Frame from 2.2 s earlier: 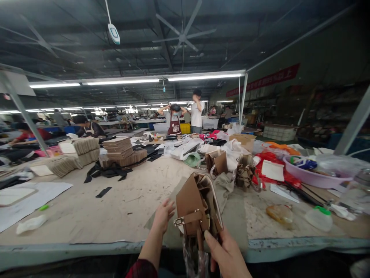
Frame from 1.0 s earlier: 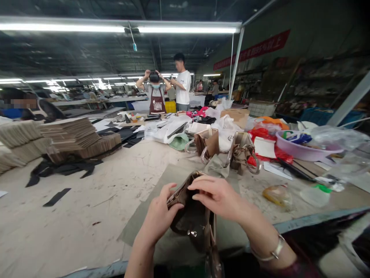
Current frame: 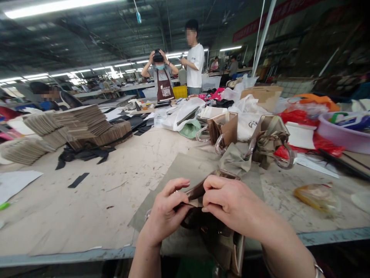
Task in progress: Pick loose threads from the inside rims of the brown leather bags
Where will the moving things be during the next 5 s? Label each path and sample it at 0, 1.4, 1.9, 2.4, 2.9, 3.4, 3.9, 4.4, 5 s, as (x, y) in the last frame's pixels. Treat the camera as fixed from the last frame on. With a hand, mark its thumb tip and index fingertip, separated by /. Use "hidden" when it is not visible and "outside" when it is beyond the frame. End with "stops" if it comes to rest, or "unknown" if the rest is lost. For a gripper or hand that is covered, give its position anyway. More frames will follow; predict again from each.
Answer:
left hand: (188, 201)/(189, 205) (190, 204)/(185, 200) (188, 207)/(187, 205) (186, 204)/(191, 198) (190, 207)/(195, 200) (187, 206)/(187, 205) (186, 206)/(193, 200) (189, 206)/(194, 203) (186, 201)/(190, 202)
right hand: (207, 203)/(212, 210) (208, 202)/(202, 210) (209, 199)/(191, 198) (210, 200)/(192, 204) (209, 206)/(196, 204) (204, 203)/(193, 206) (205, 201)/(190, 202) (208, 202)/(196, 205) (202, 200)/(202, 205)

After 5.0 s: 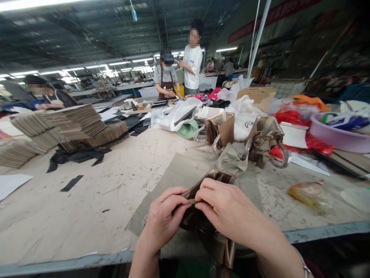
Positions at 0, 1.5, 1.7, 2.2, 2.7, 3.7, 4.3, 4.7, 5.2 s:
brown leather handbag: (208, 222) (205, 219) (206, 218) (208, 215) (208, 215) (207, 213) (209, 214) (209, 216) (205, 213)
left hand: (185, 203)/(188, 204) (184, 196)/(181, 178) (183, 199)/(180, 177) (178, 198)/(180, 179) (179, 198)/(181, 179) (178, 200)/(183, 192) (181, 201)/(185, 196) (181, 200)/(186, 198) (188, 203)/(182, 183)
right hand: (201, 202)/(200, 207) (199, 191)/(204, 198) (202, 188)/(206, 195) (208, 182)/(210, 186) (210, 179)/(213, 184) (210, 179)/(206, 180) stops

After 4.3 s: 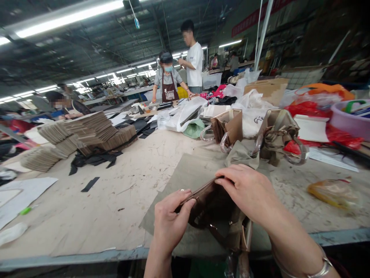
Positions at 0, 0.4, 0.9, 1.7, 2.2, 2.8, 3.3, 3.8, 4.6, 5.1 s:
brown leather handbag: (220, 213) (220, 215) (216, 212) (227, 213) (225, 211) (217, 204) (211, 201) (204, 211) (205, 219) (201, 216)
left hand: (191, 200)/(194, 195) (191, 199)/(195, 198) (198, 202)/(191, 182) (211, 182)/(208, 193) (221, 179)/(216, 183) (224, 169)/(216, 178) (199, 165)/(195, 179) unknown
right hand: (220, 178)/(216, 179) (220, 179)/(216, 178) (219, 177)/(216, 180) (236, 173)/(232, 175) (233, 173)/(232, 176) (258, 184)/(259, 155) (229, 234)/(231, 173) (232, 190)/(225, 176) (219, 188)/(215, 190) (219, 183)/(217, 190)

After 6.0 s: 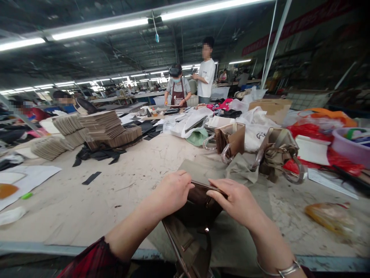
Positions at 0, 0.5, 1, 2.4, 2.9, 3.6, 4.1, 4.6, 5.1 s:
brown leather handbag: (193, 221) (192, 223) (193, 225) (207, 225) (209, 223) (210, 222) (207, 220) (205, 225) (200, 231)
left hand: (191, 183)/(187, 189) (191, 182)/(188, 188) (194, 185)/(190, 192) (197, 181)/(191, 188) (195, 179)/(192, 185) (202, 179)/(197, 185) (187, 192)/(191, 187) (182, 187)/(186, 191) (183, 190)/(189, 196)
right hand: (211, 190)/(207, 182) (208, 189)/(210, 198) (203, 189)/(207, 198) (215, 192)/(222, 201) (217, 191)/(218, 196) (215, 189)/(219, 197) (213, 190)/(220, 200) (197, 190)/(209, 200) (199, 196)/(215, 210)

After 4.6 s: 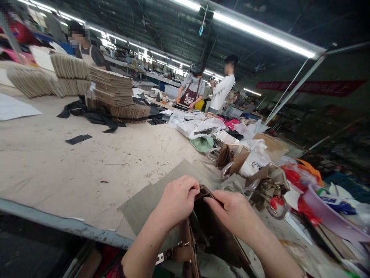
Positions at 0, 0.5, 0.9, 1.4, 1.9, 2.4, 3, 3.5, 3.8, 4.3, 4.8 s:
brown leather handbag: (212, 235) (208, 240) (212, 237) (216, 243) (221, 246) (226, 245) (225, 243) (226, 246) (225, 245) (223, 246) (227, 248)
left hand: (194, 189)/(198, 194) (197, 193)/(202, 201) (194, 198)/(202, 184) (200, 204)/(214, 201) (207, 208)/(217, 204) (219, 208)/(228, 201) (220, 198)/(217, 201) (230, 201)/(218, 201) (229, 205)/(221, 207) (216, 195)/(210, 205) (220, 196)/(215, 203)
right hand: (208, 197)/(217, 211) (212, 205)/(223, 223) (216, 194)/(217, 205) (228, 206)/(230, 220) (231, 206)/(231, 218) (232, 206)/(232, 217) (232, 206)/(231, 218) (232, 205)/(230, 215) stops

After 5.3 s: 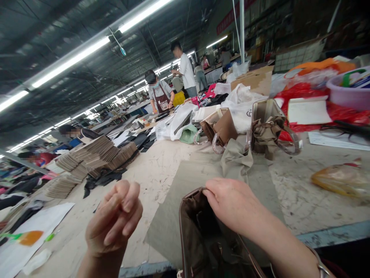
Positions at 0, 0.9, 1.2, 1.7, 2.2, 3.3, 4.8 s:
left hand: (126, 201)/(123, 205) (194, 194)/(199, 199) (207, 187)/(207, 196) (186, 200)/(195, 200) (194, 202)/(197, 199) (172, 198)/(174, 200) (190, 207)/(196, 199)
right hand: (208, 190)/(211, 199) (207, 192)/(211, 202) (210, 188)/(211, 198) (210, 189)/(214, 200) (211, 188)/(215, 198) (209, 189)/(207, 195) (202, 199)/(198, 210)

